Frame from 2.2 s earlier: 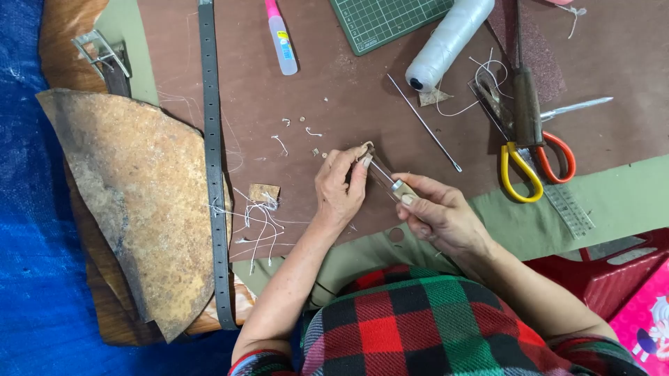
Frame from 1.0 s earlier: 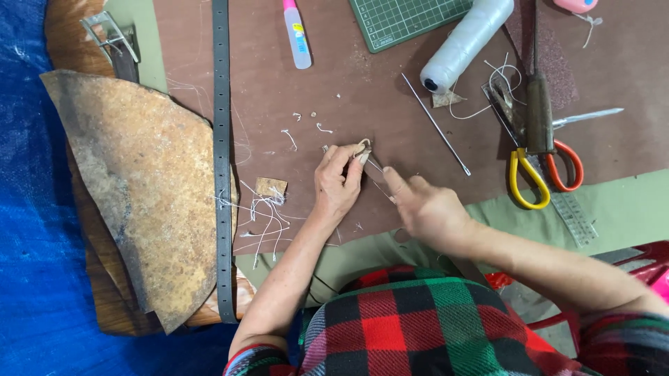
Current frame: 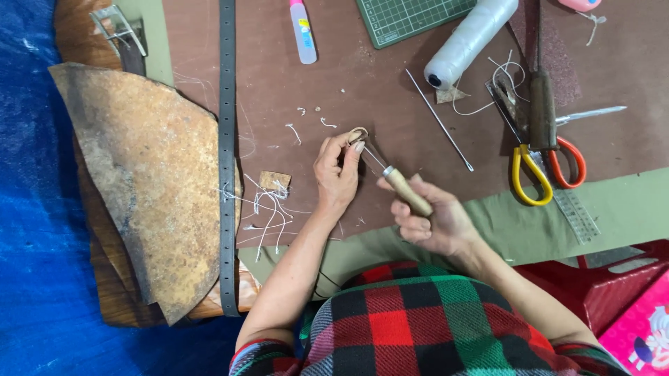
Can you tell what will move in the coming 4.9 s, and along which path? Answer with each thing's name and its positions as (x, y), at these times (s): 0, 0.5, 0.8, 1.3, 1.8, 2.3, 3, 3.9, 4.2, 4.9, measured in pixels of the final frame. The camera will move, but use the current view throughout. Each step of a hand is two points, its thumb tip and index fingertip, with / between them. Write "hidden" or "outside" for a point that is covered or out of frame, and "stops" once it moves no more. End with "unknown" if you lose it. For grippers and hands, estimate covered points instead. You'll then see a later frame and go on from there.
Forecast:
wooden-handled awl: (398, 182) (397, 175) (391, 175) (396, 174) (393, 171) (394, 173) (395, 162) (378, 163) (378, 173) (373, 161)
brown leather strap with looped end: (360, 142) (361, 142) (359, 141) (361, 141) (354, 138) (353, 137) (355, 137) (347, 134) (346, 133) (340, 131)
left hand: (359, 142)/(357, 134) (361, 144)/(360, 139) (359, 143)/(359, 138) (359, 146)/(359, 142) (354, 143)/(353, 138) (352, 140)/(349, 134) (356, 142)/(354, 135) (348, 138)/(345, 130) (347, 135)/(344, 126) (341, 135)/(338, 128)
right hand: (414, 177)/(388, 183) (399, 192)/(399, 165) (396, 193)/(394, 162) (387, 196)/(385, 170) (397, 175)/(379, 174) (405, 165)/(385, 160) (402, 175)/(379, 141) (382, 179)/(377, 146) (390, 166)/(369, 180) (376, 174)/(364, 142)

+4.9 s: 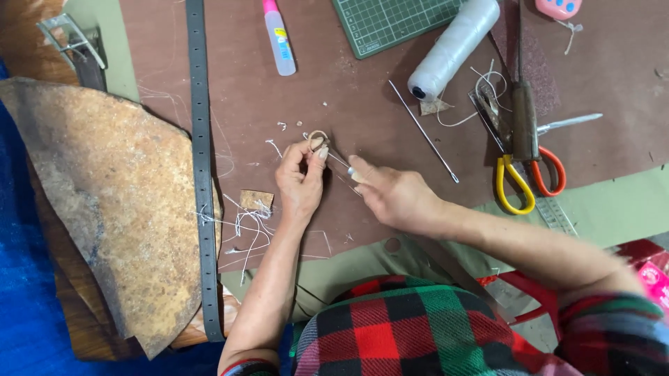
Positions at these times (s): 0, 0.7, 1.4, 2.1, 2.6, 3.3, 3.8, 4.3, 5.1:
wooden-handled awl: (358, 175) (353, 176) (361, 180) (359, 172) (348, 164) (347, 169) (368, 180) (386, 195) hidden
brown leather strap with looped end: (322, 145) (323, 146) (321, 145) (312, 142) (316, 142) (315, 142) (330, 147) (343, 162) (406, 229)
left hand: (323, 149)/(320, 142) (325, 150)/(322, 146) (322, 148)/(318, 141) (313, 145)/(308, 137) (318, 146)/(315, 140) (318, 146)/(314, 140) (337, 156)/(324, 137) (335, 169)/(335, 152) (382, 243)/(391, 240)
right hand: (361, 189)/(348, 156) (364, 193)/(349, 162) (370, 183)/(353, 164) (369, 159)/(351, 151) (358, 178)/(350, 148) (356, 183)/(346, 155) (374, 188)/(361, 161) (393, 207)/(377, 178) (410, 244)/(410, 217)

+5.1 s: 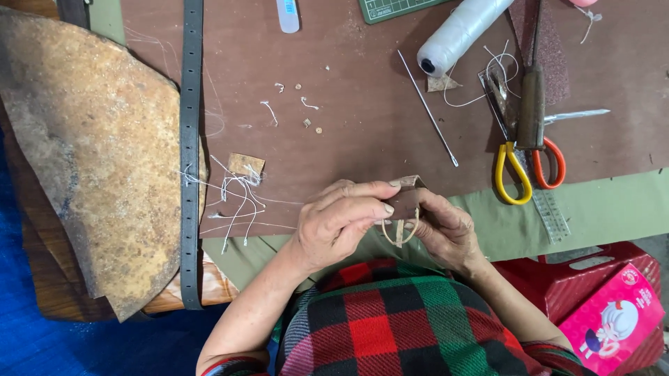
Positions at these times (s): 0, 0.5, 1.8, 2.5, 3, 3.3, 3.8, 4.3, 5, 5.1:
wooden-handled awl: hidden hidden hidden (408, 212) (402, 203) (391, 199) (385, 137) (381, 150) stops
brown leather strap with looped end: (403, 205) (405, 208) (398, 207) (377, 177) (367, 166) (355, 159) (361, 108) (352, 115) (353, 119) (348, 115)
left hand: (380, 212)/(389, 211) (383, 218)/(390, 220) (394, 257)/(378, 201) (366, 178)/(363, 169) (356, 163)/(358, 152) (349, 158)/(347, 149) (358, 111)/(357, 98) (352, 117)/(347, 105) stops
right hand: (405, 223)/(408, 195) (401, 226)/(405, 200) (405, 233)/(404, 204) (428, 217)/(394, 194) (420, 209)/(381, 191) (407, 206)/(370, 186) (392, 157)/(384, 127) (386, 160)/(369, 136) (386, 160)/(374, 135) (374, 173)/(374, 140)

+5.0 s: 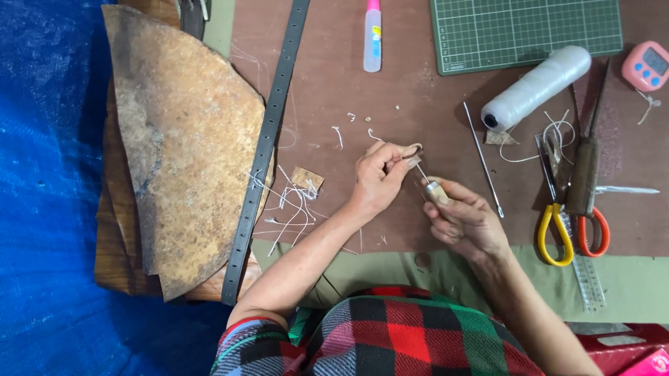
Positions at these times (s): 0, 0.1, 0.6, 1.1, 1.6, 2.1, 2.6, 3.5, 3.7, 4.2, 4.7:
wooden-handled awl: (437, 194) (435, 192) (433, 190) (441, 213) (444, 217) (439, 213) (450, 221) (453, 237) (457, 233) (452, 226) (458, 213)
brown leather strap with looped end: (414, 158) (411, 154) (408, 150) (427, 173) (435, 171) (430, 168) (438, 177) (451, 198) (442, 181) (431, 175) (425, 169)
left hand: (413, 159)/(413, 149) (410, 157)/(411, 145) (409, 154)/(408, 144) (421, 173)/(425, 167) (420, 175)/(425, 163) (419, 171)/(423, 160) (429, 184)/(427, 168) (440, 198)/(437, 187) (434, 193)/(429, 175) (433, 191)/(437, 158) (423, 182)/(429, 152)
right hand: (440, 202)/(432, 176) (423, 211)/(428, 180) (433, 195)/(423, 174) (442, 216)/(431, 192) (450, 226)/(434, 199) (442, 217)/(435, 194) (457, 222)/(443, 198) (463, 243)/(448, 211) (473, 232)/(447, 208) (468, 221)/(445, 206) (479, 221)/(457, 191)

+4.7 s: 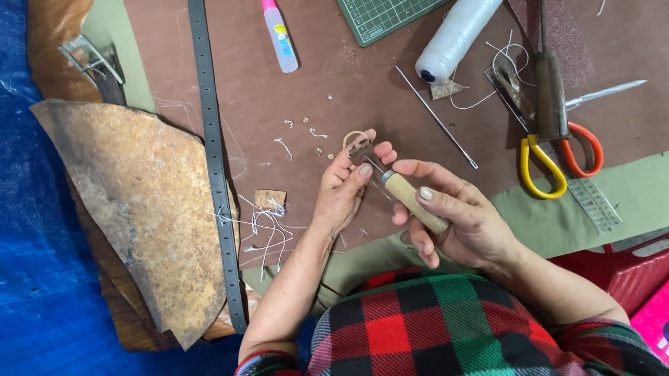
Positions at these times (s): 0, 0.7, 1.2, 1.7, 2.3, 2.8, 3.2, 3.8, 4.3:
wooden-handled awl: (402, 190) (486, 207) (554, 219) (554, 213) (557, 208) (556, 202) (549, 194) (528, 193) (509, 200)
brown leather strap with looped end: (363, 154) (451, 159) (523, 162) (526, 154) (527, 150) (526, 145) (523, 136) (499, 139) (473, 151)
strand of white thread: (479, 102) (479, 102) (479, 102) (479, 102) (479, 102) (474, 106) (455, 107) (404, 128) (342, 153)
left hand: (370, 165)/(370, 131) (377, 145)/(382, 135) (477, 114)/(471, 109) (480, 108)/(481, 94) (431, 121)/(433, 114) (449, 116)/(451, 117) (422, 121)/(434, 116) (374, 141)/(377, 140) (283, 225)/(286, 212)
right hand: (423, 192)/(398, 167) (502, 223)/(476, 181) (566, 232)/(540, 200) (565, 220)/(541, 195) (567, 218)/(545, 191) (566, 209)/(539, 185) (562, 201)/(531, 179) (540, 202)/(510, 178) (519, 211)/(492, 185)

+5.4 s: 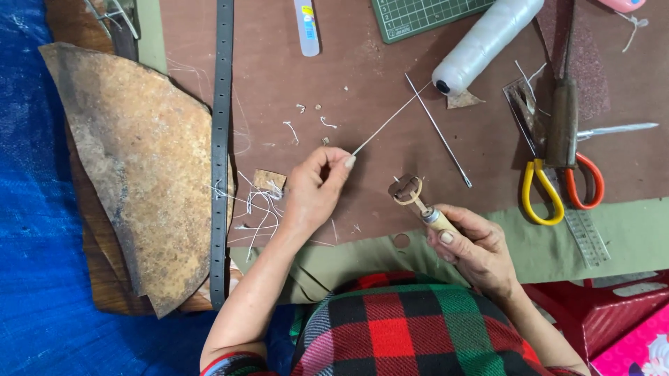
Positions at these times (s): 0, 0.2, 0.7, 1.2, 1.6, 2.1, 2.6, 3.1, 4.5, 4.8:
wooden-handled awl: (437, 221) (428, 217) (414, 205) (416, 196) (415, 198) (413, 197) (412, 197) (412, 194) (422, 197) (423, 196)
brown leather strap with looped end: (403, 188) (391, 186) (379, 173) (382, 166) (379, 166) (379, 167) (378, 164) (375, 163) (388, 164) (410, 158)
strand of white thread: (389, 120) (390, 120) (386, 120) (383, 115) (388, 117) (393, 117) (399, 106) (391, 111) (408, 102) (407, 96)
left hand: (348, 163)/(348, 163) (352, 164)/(352, 163) (358, 171)/(361, 169) (356, 167)/(358, 168) (353, 168)/(355, 165) (357, 161)/(358, 160) (372, 152)/(373, 152) (355, 157)/(359, 157) (393, 135)/(392, 136) (397, 151)/(399, 152)
right hand: (441, 235)/(431, 209) (429, 231)/(427, 202) (409, 222)/(416, 192) (406, 212)/(416, 184) (405, 210)/(413, 182) (406, 209)/(414, 181) (403, 208)/(409, 181) (403, 207)/(409, 179) (415, 213)/(424, 183) (415, 211)/(422, 183)

